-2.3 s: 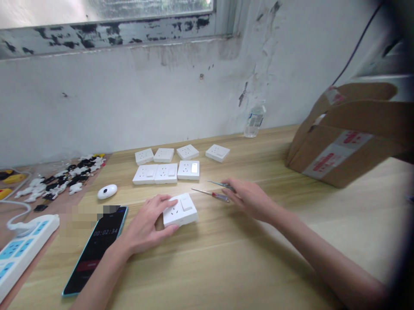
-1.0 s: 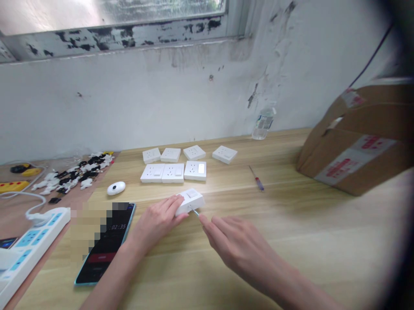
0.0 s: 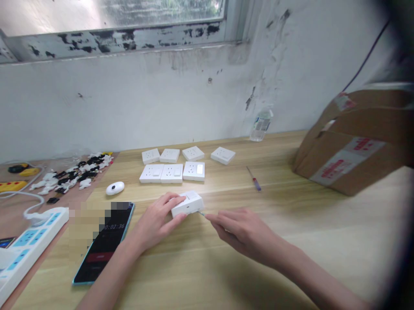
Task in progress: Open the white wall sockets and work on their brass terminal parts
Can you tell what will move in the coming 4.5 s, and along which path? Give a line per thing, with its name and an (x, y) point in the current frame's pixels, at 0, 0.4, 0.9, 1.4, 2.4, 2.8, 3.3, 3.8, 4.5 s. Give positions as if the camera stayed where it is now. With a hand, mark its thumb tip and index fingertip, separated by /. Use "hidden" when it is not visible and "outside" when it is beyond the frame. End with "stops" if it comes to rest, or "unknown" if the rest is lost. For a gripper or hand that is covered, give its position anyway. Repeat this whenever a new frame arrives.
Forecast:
white socket front cover: (188, 204) (187, 203) (184, 203) (177, 195) (172, 193) (200, 190) (212, 188) stops
white socket base plate: hidden hidden (190, 225) (190, 225) (191, 219) (186, 215) (194, 210) (192, 213) (190, 216)
green-handled screwdriver: (207, 217) (205, 217) (203, 233) (219, 223) (201, 184) (223, 183) (227, 186) (205, 196) (201, 210)
left hand: (184, 214)/(189, 200) (183, 214)/(188, 198) (180, 209)/(185, 197) (176, 204)/(175, 189) (189, 232)/(190, 194) (185, 227)/(182, 187) (192, 234)/(186, 197) (193, 231)/(188, 198) (192, 235)/(191, 203)
right hand: (219, 226)/(209, 226) (219, 225)/(207, 224) (208, 238)/(204, 241) (214, 223)/(204, 220) (196, 187)/(190, 186) (220, 184)/(215, 187) (223, 189)/(221, 190) (199, 196)/(201, 201) (190, 204)/(198, 213)

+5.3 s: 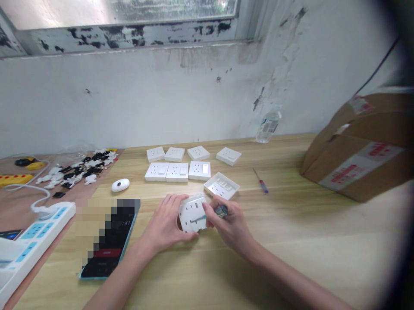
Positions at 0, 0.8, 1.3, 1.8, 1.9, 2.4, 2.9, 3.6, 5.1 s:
white socket base plate: (194, 214) (191, 213) (189, 206) (188, 208) (189, 213) (188, 216) (189, 216) (188, 215) (185, 214)
green-handled screwdriver: (212, 214) (208, 224) (186, 225) (208, 213) (211, 219) (217, 235) (217, 243) (211, 239) (203, 249)
left hand: (194, 232)/(192, 198) (190, 228)/(189, 199) (188, 224)/(188, 198) (195, 225)/(185, 194) (196, 230)/(189, 193) (190, 235)/(191, 195) (191, 234)/(192, 195) (190, 231)/(192, 197) (179, 230)/(186, 195)
right hand: (205, 205)/(213, 218) (200, 216)/(206, 228) (185, 222)/(182, 224) (201, 217)/(204, 217) (205, 221)/(206, 222) (211, 242)/(206, 238) (210, 246)/(205, 244) (206, 237)/(196, 241) (197, 248)/(187, 247)

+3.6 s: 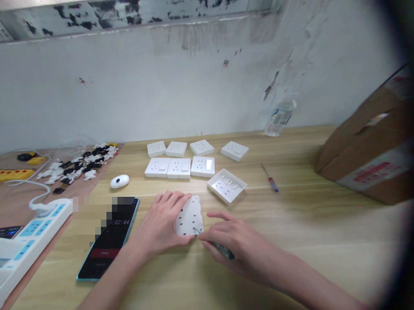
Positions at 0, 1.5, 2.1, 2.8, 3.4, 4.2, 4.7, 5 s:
green-handled screwdriver: (215, 245) (206, 255) (204, 247) (221, 232) (218, 239) (210, 223) (223, 216) (216, 223)
left hand: (191, 233)/(194, 196) (180, 231)/(187, 194) (180, 231)/(189, 194) (179, 228)/(187, 192) (182, 232)/(189, 193) (183, 228)/(192, 193) (182, 229)/(189, 191) (184, 233)/(190, 193)
right hand: (209, 242)/(197, 246) (199, 254)/(188, 252) (198, 245)/(192, 251) (213, 232)/(205, 236) (213, 237)/(201, 239) (203, 225)/(202, 235) (214, 216)/(207, 221) (210, 225)/(202, 226)

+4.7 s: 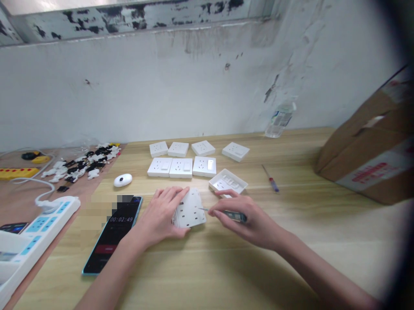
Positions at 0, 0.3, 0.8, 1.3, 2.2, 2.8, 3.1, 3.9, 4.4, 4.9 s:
white socket base plate: (190, 209) (192, 210) (191, 209) (193, 198) (198, 203) (201, 199) (210, 218) (211, 239) (209, 239) (207, 233)
green-handled screwdriver: (225, 214) (218, 221) (216, 212) (212, 192) (220, 191) (234, 192) (246, 207) (242, 216) (230, 214) (230, 227)
left hand: (185, 227)/(191, 190) (186, 230)/(192, 192) (188, 227)/(195, 190) (191, 215)/(199, 181) (199, 221)/(205, 186) (201, 216)/(205, 181) (208, 239)/(214, 195) (209, 266)/(218, 215) (208, 268)/(214, 218) (207, 261)/(212, 215)
right hand: (217, 213)/(209, 218) (212, 222)/(204, 223) (208, 212)/(205, 219) (205, 194)/(206, 203) (209, 191)/(209, 202) (225, 189)/(221, 199) (232, 204)/(232, 214) (228, 216)/(231, 228) (218, 212)/(232, 229) (220, 225)/(227, 236)

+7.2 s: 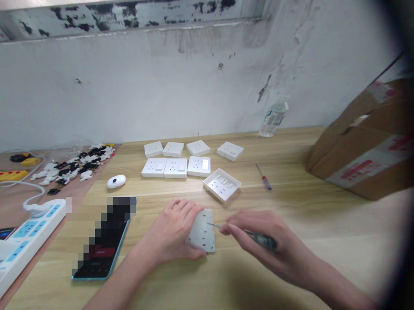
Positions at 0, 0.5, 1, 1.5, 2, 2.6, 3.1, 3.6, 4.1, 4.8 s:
white socket base plate: (201, 231) (202, 232) (200, 229) (193, 228) (196, 225) (198, 225) (200, 227) (203, 229) (202, 231) (204, 236)
green-handled screwdriver: (243, 234) (226, 230) (229, 239) (232, 237) (215, 255) (217, 234) (221, 224) (215, 212) (218, 214) (211, 218)
left hand: (202, 253)/(205, 211) (203, 254)/(206, 214) (203, 253)/(204, 210) (186, 253)/(192, 203) (192, 246)/(198, 205) (191, 243)/(198, 206) (193, 247)/(199, 205) (195, 246)/(200, 216) (196, 250)/(201, 210) (197, 256)/(199, 218)
right hand: (229, 229)/(226, 240) (214, 225)/(222, 238) (219, 233)/(212, 235) (224, 233)/(216, 233) (208, 247)/(200, 250) (209, 230)/(211, 244) (209, 220)/(210, 232) (200, 211)/(217, 229) (208, 212)/(212, 227) (199, 216)/(205, 231)

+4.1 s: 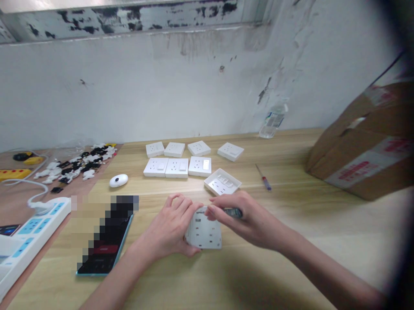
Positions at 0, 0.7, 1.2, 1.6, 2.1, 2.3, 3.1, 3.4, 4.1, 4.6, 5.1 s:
white socket base plate: (204, 229) (206, 234) (204, 228) (188, 197) (167, 180) (168, 180) (175, 188) (183, 201) (188, 205) (186, 206) (184, 205)
green-handled screwdriver: (221, 212) (214, 216) (221, 220) (261, 203) (237, 219) (237, 221) (240, 215) (242, 204) (201, 181) (194, 182) (192, 180)
left hand: (197, 247)/(203, 209) (199, 253)/(200, 217) (198, 249)/(202, 206) (187, 211)/(183, 186) (165, 181)/(173, 187) (168, 186)/(170, 190) (180, 200)/(178, 197) (180, 205)/(179, 206) (181, 205)/(186, 202) (183, 209)/(191, 201) (187, 216)/(190, 201)
right hand: (211, 210)/(215, 225) (202, 214)/(208, 228) (212, 216)/(211, 226) (249, 196)/(240, 201) (232, 220)/(224, 220) (232, 222)/(224, 223) (241, 215)/(244, 218) (238, 204)/(237, 204) (202, 177)/(203, 182) (193, 176)/(194, 182) (189, 175)/(194, 181)

